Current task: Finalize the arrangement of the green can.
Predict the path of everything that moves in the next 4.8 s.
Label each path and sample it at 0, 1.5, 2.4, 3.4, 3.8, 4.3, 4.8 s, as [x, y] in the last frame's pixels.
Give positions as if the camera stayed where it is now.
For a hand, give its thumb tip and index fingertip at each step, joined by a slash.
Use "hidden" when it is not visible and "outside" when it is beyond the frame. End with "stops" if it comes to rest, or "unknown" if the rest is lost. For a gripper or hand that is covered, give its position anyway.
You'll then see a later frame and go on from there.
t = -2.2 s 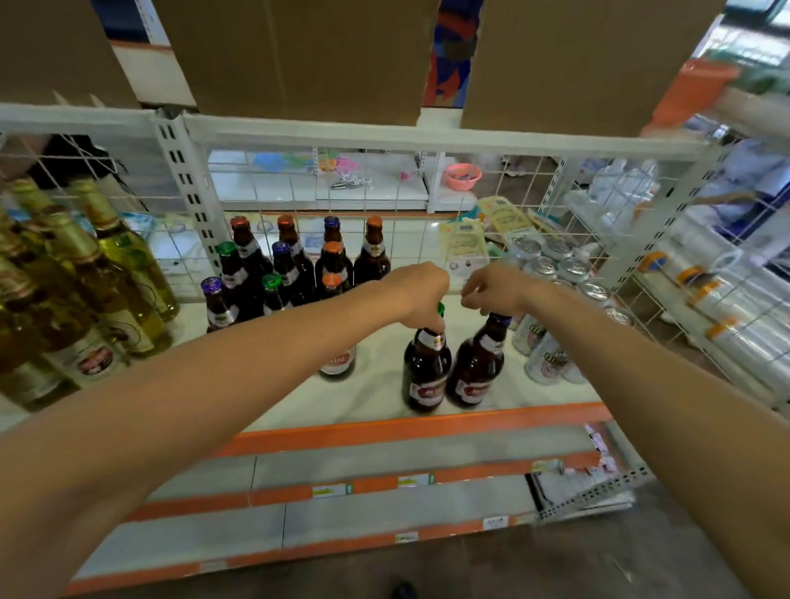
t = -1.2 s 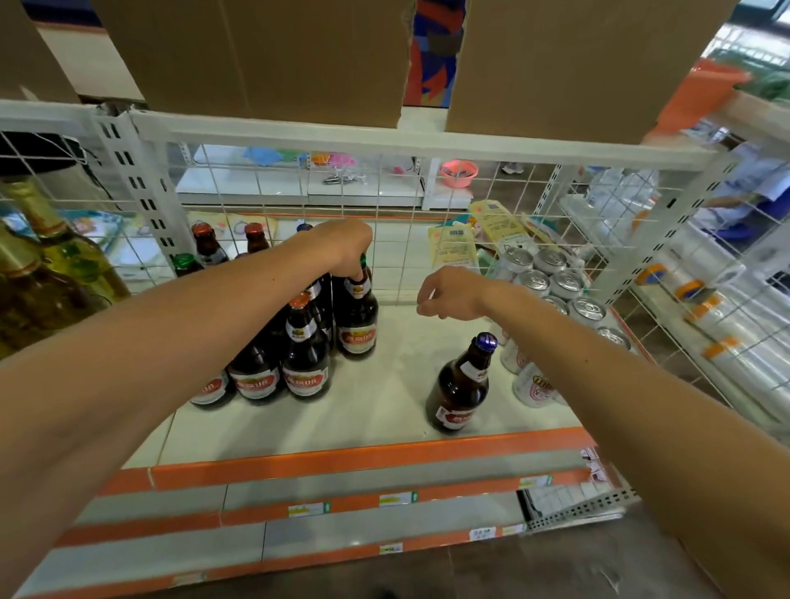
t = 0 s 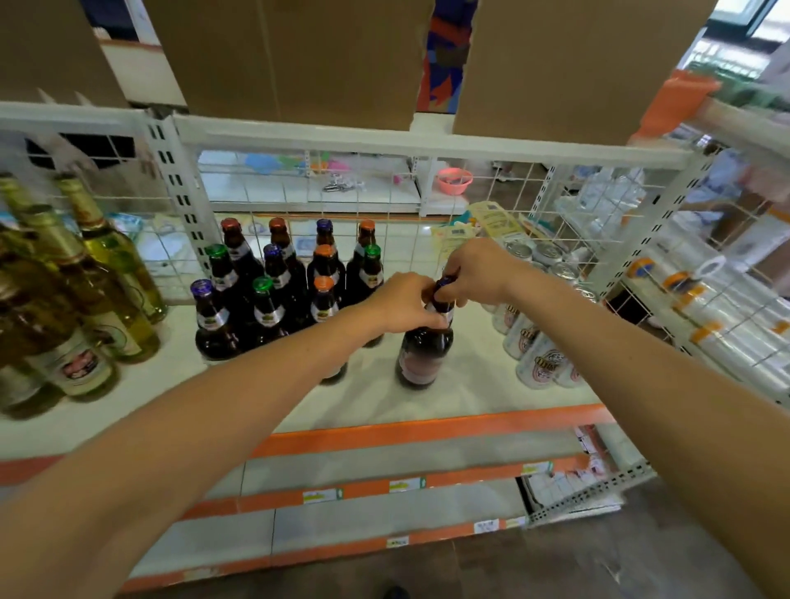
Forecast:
dark beer bottle with purple cap: [423, 347] [371, 338] [367, 335] [363, 336] [364, 337] [366, 337] [368, 306]
left hand: [447, 325]/[438, 306] [381, 316]/[368, 288] [327, 299]/[318, 288] [222, 307]/[214, 278] [230, 308]/[228, 292] [228, 311]/[227, 293] [181, 258]/[159, 229]
right hand: [437, 293]/[451, 296] [398, 306]/[408, 304] [369, 298]/[368, 283] [368, 297]/[365, 277] [369, 296]/[367, 276] [369, 298]/[365, 280] [314, 254]/[323, 236]

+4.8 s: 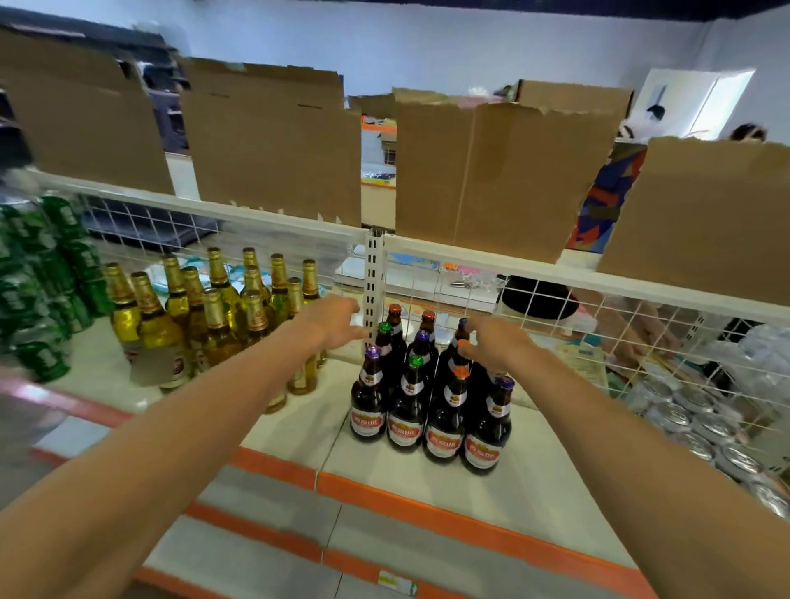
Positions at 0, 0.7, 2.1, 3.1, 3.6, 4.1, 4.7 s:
golden beer bottle: hidden [304, 349] [304, 349] [304, 349] [298, 341] [306, 335] [318, 321]
golden beer bottle: hidden [291, 287] [291, 287] [291, 287] [291, 287] [292, 303] [296, 308]
left hand: [371, 329]/[360, 306] [133, 342]/[121, 332] [115, 243]/[119, 231] [227, 266]/[235, 265] [273, 262]/[278, 259] [299, 259]/[300, 259] [298, 260]/[302, 257]
right hand: [460, 346]/[468, 333] [247, 344]/[265, 329] [189, 234]/[202, 222] [270, 274]/[288, 265] [281, 295]/[294, 287] [311, 293]/[317, 290] [332, 284]/[336, 273]

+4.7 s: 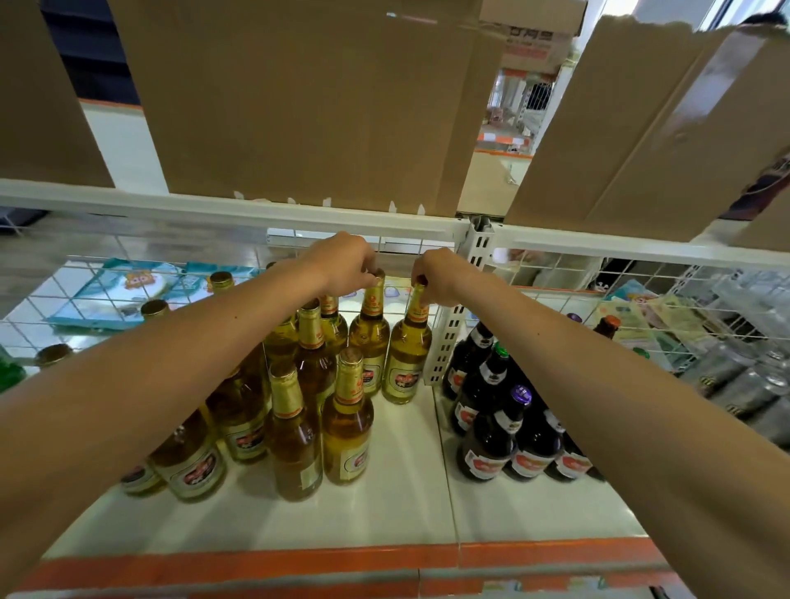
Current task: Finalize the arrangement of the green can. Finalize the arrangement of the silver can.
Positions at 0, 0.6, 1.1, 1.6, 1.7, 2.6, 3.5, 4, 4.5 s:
golden beer bottle: [406, 352] [408, 350] [414, 356] [414, 356] [414, 356] [417, 352] [426, 303] stops
golden beer bottle: [369, 340] [368, 343] [367, 358] stops
golden beer bottle: [347, 427] [347, 427] [346, 427] [373, 409] [375, 407] [375, 405] [409, 379] [414, 381] [414, 383]
left hand: [377, 277]/[372, 269] [372, 289]/[370, 282] [379, 374]/[343, 357] [399, 364]/[384, 344] [400, 362]/[387, 341] [399, 363]/[382, 344] [433, 333]/[419, 318] [439, 332]/[428, 318] [396, 287]/[391, 273]
right hand: [420, 301]/[416, 283] [422, 292]/[413, 274] [431, 329]/[448, 331] [429, 299]/[445, 283] [415, 295]/[434, 277] [422, 293]/[427, 285] [453, 324]/[460, 306] [448, 334]/[454, 319] [451, 268]/[446, 259]

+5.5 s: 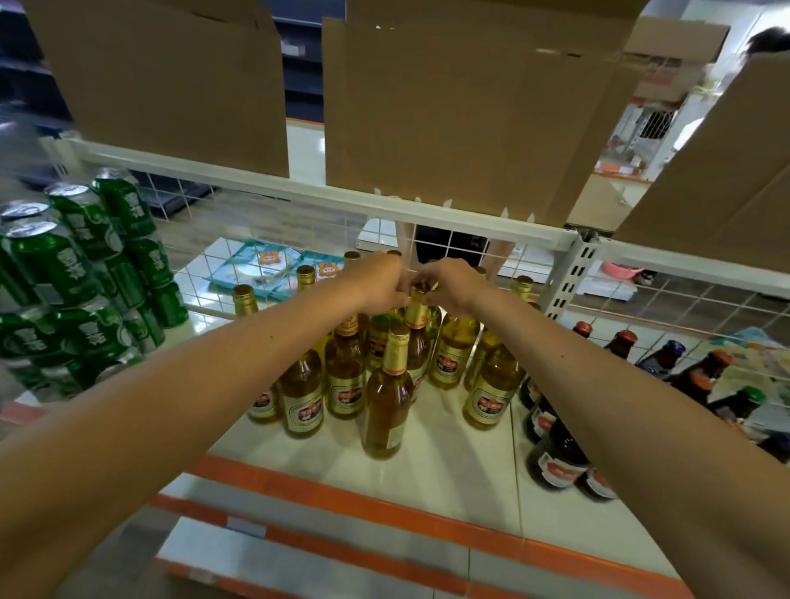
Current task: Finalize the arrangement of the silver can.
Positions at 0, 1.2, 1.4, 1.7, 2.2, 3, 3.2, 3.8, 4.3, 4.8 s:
golden beer bottle: [453, 346] [453, 346] [453, 346] [453, 346] [453, 346] [453, 346] [453, 346] [453, 346] [453, 346] [472, 296]
golden beer bottle: [415, 346] [497, 412] [505, 415] [500, 412] stops
golden beer bottle: [388, 405] [388, 405] [388, 405] [388, 405] [388, 405] [385, 407] [393, 408] [398, 402] [451, 365] [454, 357]
left hand: [409, 298]/[406, 299] [533, 369]/[513, 355] [548, 367]/[545, 351] [542, 371]/[534, 355] [537, 336]/[530, 312] [414, 348]/[390, 340] [435, 342]/[395, 334] [424, 348]/[429, 322] [476, 326]/[464, 307] [476, 323]/[474, 304]
right hand: [421, 299]/[410, 281] [559, 339]/[549, 327] [579, 355]/[572, 342] [577, 362]/[569, 348] [576, 312]/[568, 308] [443, 315]/[444, 309] [445, 317]/[448, 311] [460, 300]/[461, 297] [501, 282]/[500, 281] [469, 277]/[476, 269]

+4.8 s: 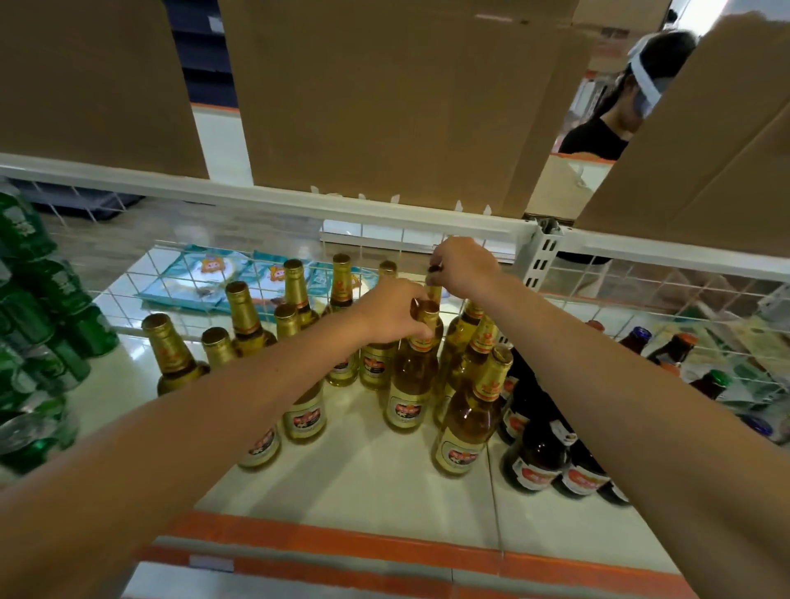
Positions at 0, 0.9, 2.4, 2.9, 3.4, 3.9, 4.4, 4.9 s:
golden beer bottle: [432, 296] [435, 290] [412, 335] stops
golden beer bottle: [302, 405] [302, 405] [310, 385] [402, 407] [418, 413] [420, 418] stops
golden beer bottle: [255, 438] [255, 438] [255, 438] [255, 438] [255, 438] [255, 438] [237, 419] [243, 412]
golden beer bottle: [377, 352] [377, 352] [377, 352] [377, 352] [377, 352] [377, 352] [377, 352] [336, 358]
left hand: [435, 331]/[432, 310] [444, 327]/[440, 309] [315, 333]/[318, 303] [405, 345]/[411, 317] [438, 357]/[441, 328] [394, 302]/[395, 279] [249, 350]/[256, 324] [237, 355]/[222, 356]
right hand: [426, 279]/[433, 268] [432, 280]/[432, 269] [330, 356]/[337, 325] [387, 352]/[406, 347] [418, 368]/[435, 356] [406, 347]/[426, 317] [366, 276]/[380, 249] [386, 278]/[385, 263]

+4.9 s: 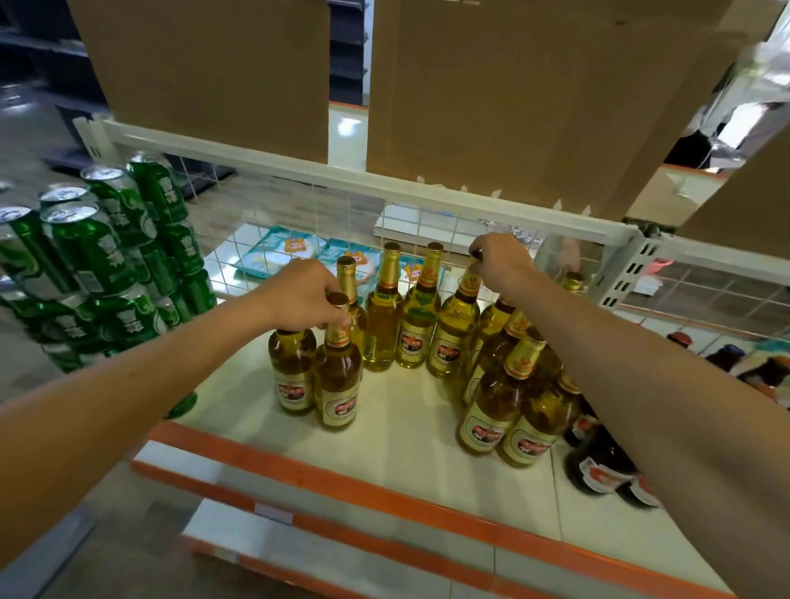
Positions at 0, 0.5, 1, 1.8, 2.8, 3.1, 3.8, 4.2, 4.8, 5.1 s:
golden beer bottle: [337, 374] [389, 367] [455, 352] [459, 353] [443, 360] stops
golden beer bottle: [351, 309] [351, 309] [351, 309] [351, 309] [338, 330] [324, 328] [334, 337] [338, 340] [418, 375] [428, 385]
golden beer bottle: [454, 327] [459, 324] [393, 274] stops
left hand: [349, 320]/[336, 319] [407, 315]/[389, 313] [478, 300]/[478, 280] [479, 304]/[483, 282] [345, 272]/[355, 251] [347, 273]/[354, 258] [371, 284]/[354, 280] [374, 297]/[367, 286] [456, 315]/[447, 303] [464, 322]/[468, 313]
right hand: [475, 268]/[473, 255] [475, 258]/[474, 239] [486, 304]/[482, 288] [507, 303]/[495, 295] [390, 247]/[395, 244] [380, 256]/[385, 251] [351, 307]/[359, 297] [388, 319]/[391, 297] [425, 323]/[446, 319] [442, 338]/[462, 326]

